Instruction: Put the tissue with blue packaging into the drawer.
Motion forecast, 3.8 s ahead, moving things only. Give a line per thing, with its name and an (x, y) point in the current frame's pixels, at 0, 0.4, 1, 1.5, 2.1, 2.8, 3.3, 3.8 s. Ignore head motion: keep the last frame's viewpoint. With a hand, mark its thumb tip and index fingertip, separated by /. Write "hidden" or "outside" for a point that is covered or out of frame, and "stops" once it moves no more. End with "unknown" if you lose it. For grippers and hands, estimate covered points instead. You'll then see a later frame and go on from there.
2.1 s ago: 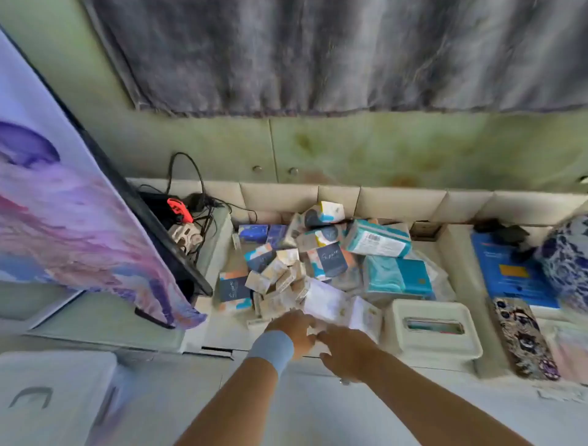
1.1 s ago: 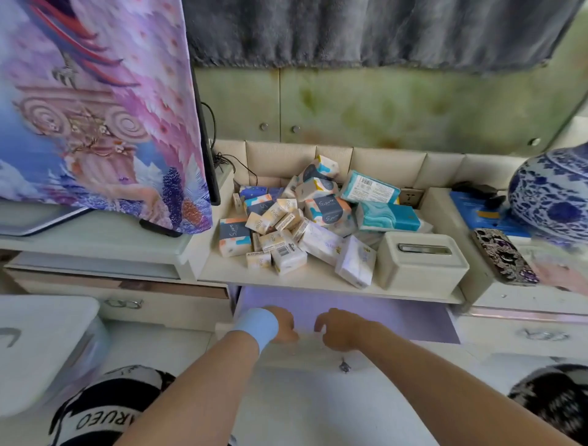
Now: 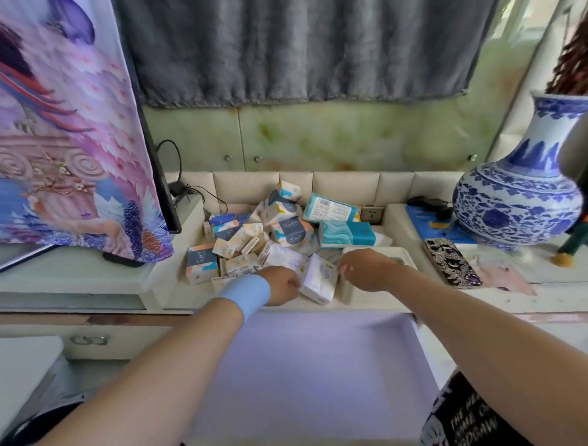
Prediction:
teal-blue tissue pack: (347, 235) (347, 235) (330, 230) (286, 231) (272, 249) (249, 350) (253, 367) (258, 357)
teal-blue tissue pack: (330, 211) (330, 211) (330, 211) (330, 211) (321, 221) (287, 361) (299, 388) (298, 386)
left hand: (295, 288)/(298, 288) (317, 241)/(319, 228) (317, 220)/(313, 223) (274, 226)/(273, 223) (261, 256)/(262, 226) (241, 357)/(237, 339) (252, 368)/(246, 332) (278, 387)/(273, 345)
right hand: (346, 269)/(341, 271) (348, 239)/(355, 217) (346, 213)/(348, 223) (332, 232)/(326, 194) (325, 228)/(339, 217) (309, 351)/(286, 334) (316, 384)/(303, 351) (315, 379)/(311, 344)

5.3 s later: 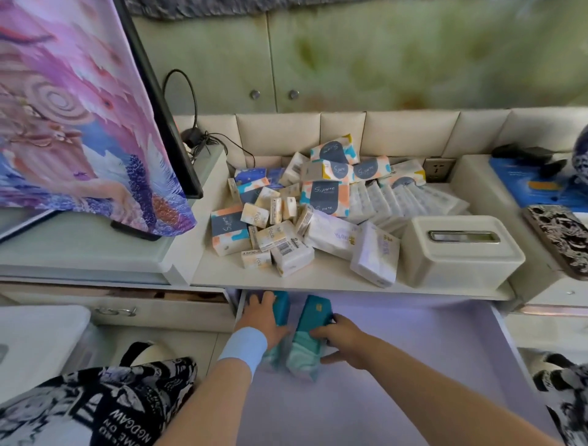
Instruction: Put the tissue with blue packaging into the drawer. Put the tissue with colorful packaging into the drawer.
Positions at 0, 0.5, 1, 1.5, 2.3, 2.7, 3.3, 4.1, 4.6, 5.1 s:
teal-blue tissue pack: (276, 326) (255, 329) (251, 338) (253, 337) (253, 327) stops
teal-blue tissue pack: (309, 336) (280, 329) (277, 345) (280, 338) (282, 329) stops
colorful tissue pack with gray label: (231, 230) (231, 230) (231, 230) (231, 230) (227, 221) (231, 219) (265, 231) (358, 351) (345, 341) (331, 340)
colorful tissue pack with gray label: (327, 172) (327, 172) (327, 172) (327, 172) (327, 172) (320, 170) (307, 215) (403, 337) (401, 335) (374, 337)
left hand: (289, 327)/(273, 299) (262, 339)/(253, 313) (257, 354)/(246, 325) (265, 324)/(256, 305) (239, 235)/(233, 216) (251, 231)/(240, 216) (275, 254)/(266, 216) (350, 350)/(351, 335) (342, 330)/(345, 323) (348, 329)/(358, 300)
right hand: (310, 331)/(320, 321) (281, 339)/(284, 320) (275, 360)/(288, 333) (290, 333)/(295, 318) (287, 192)/(279, 169) (321, 184)/(312, 158) (321, 236)/(313, 203) (406, 339)/(393, 307) (406, 329)/(390, 293) (364, 337)/(354, 286)

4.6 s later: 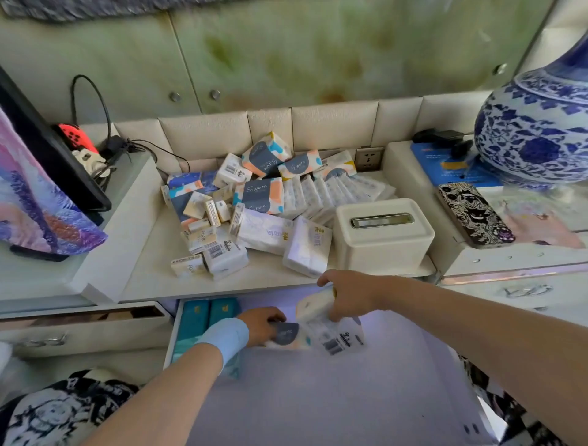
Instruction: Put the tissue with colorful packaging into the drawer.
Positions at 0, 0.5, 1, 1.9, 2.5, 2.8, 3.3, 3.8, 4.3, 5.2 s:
colorful tissue pack with gray label: (287, 336) (264, 338) (262, 338) (279, 328) (261, 309) stops
colorful tissue pack with gray label: (331, 323) (302, 328) (304, 330) (331, 306) (312, 306) stops
colorful tissue pack with gray label: (258, 196) (258, 196) (258, 196) (258, 196) (258, 196) (258, 196) (258, 196) (258, 196) (258, 171) (231, 174)
left hand: (280, 326)/(285, 318) (276, 324)/(288, 294) (282, 335)/(285, 298) (274, 316)/(272, 337) (278, 311)/(281, 320) (280, 320)/(268, 322) (254, 271)/(258, 259) (238, 214)/(243, 196) (249, 185)/(236, 183) (224, 186)/(216, 169)
right hand: (331, 316)/(320, 283) (289, 330)/(282, 281) (321, 342)/(319, 321) (316, 318)/(348, 293) (334, 323)/(332, 305) (329, 324)/(330, 308) (305, 277)/(303, 266) (273, 210)/(267, 179) (255, 191)/(280, 162) (264, 170)/(254, 144)

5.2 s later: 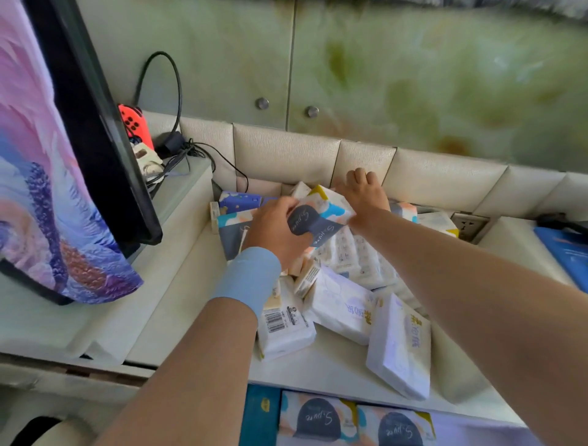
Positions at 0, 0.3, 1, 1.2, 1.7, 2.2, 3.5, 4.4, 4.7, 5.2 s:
colorful tissue pack with gray label: (317, 217) (318, 219) (353, 404) outside outside outside outside stops
colorful tissue pack with gray label: (347, 191) (361, 201) (415, 365) outside outside outside outside stops
colorful tissue pack with gray label: (300, 191) (300, 191) (300, 191) (300, 191) (300, 191) (300, 191) (300, 191) (327, 212) (334, 218) (340, 296)
colorful tissue pack with gray label: (402, 211) (402, 211) (402, 211) (402, 211) (402, 211) (402, 211) (402, 211) (385, 206) (400, 220) (437, 412)
left hand: (308, 232)/(300, 206) (305, 231)/(305, 202) (339, 419)/(359, 371) outside outside/(320, 430) outside/(343, 415) (337, 248)/(338, 234) (318, 218)/(317, 184) (323, 241)/(326, 201) (324, 332)/(337, 278)
right hand: (346, 214)/(341, 181) (376, 206)/(369, 181) (438, 399)/(430, 342) outside/(444, 443) outside outside/(407, 430) (403, 265)/(388, 247) (394, 218)/(394, 197) (412, 243)/(415, 212) (434, 383)/(423, 361)

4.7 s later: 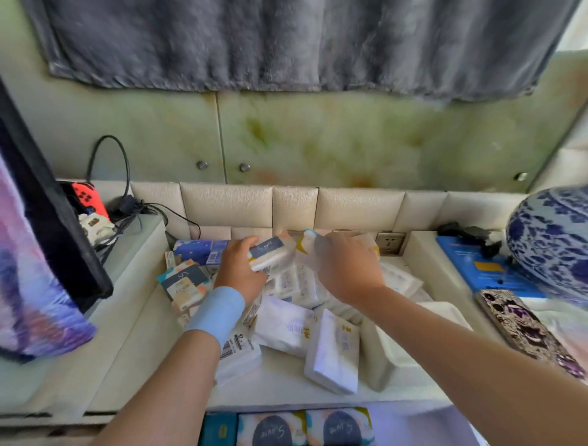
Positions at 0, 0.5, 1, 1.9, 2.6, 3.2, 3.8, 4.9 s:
colorful tissue pack with gray label: (270, 252) (268, 325) outside (252, 445) (289, 433) outside outside outside
colorful tissue pack with gray label: (314, 248) (330, 390) outside outside outside outside outside outside
left hand: (259, 273)/(258, 240) (249, 347)/(257, 303) (267, 444)/(288, 390) (237, 445)/(251, 389) outside/(264, 413) outside outside/(298, 437) (296, 367)/(298, 345)
right hand: (327, 265)/(327, 239) (334, 371)/(324, 356) outside/(330, 433) outside (323, 380)/(292, 432) outside outside (325, 376)/(320, 359)

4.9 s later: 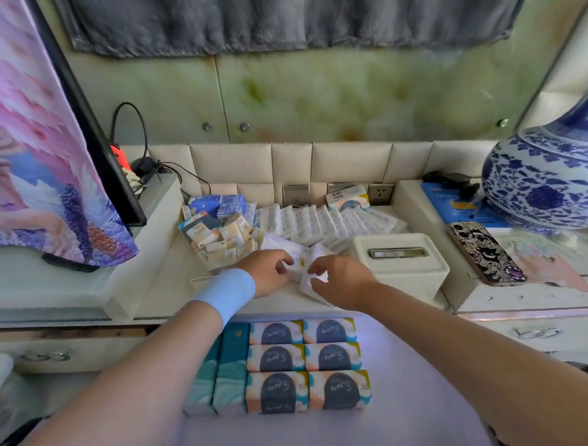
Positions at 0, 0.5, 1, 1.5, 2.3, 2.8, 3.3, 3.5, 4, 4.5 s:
colorful tissue pack with gray label: (348, 199) (342, 193) (341, 195) (316, 190) (232, 220) (241, 201) (240, 205) (241, 204) (274, 199) (329, 276)
colorful tissue pack with gray label: (198, 226) (198, 226) (198, 226) (198, 226) (198, 226) (195, 223) (198, 224) (207, 207) (230, 203) (287, 251)
left hand: (290, 274)/(292, 262) (320, 208)/(318, 196) (328, 207)/(319, 185) (311, 208)/(308, 183) (233, 231)/(231, 216) (206, 220)/(206, 211) (217, 220)/(191, 212) (226, 209)/(199, 195) (236, 196)/(208, 176) (301, 274)/(284, 218)
right hand: (311, 278)/(309, 270) (346, 197)/(356, 185) (346, 186)/(363, 187) (321, 173)/(326, 186) (248, 209)/(243, 197) (251, 209)/(259, 188) (248, 214)/(257, 196) (248, 214)/(257, 195) (281, 209)/(289, 187) (333, 286)/(339, 254)

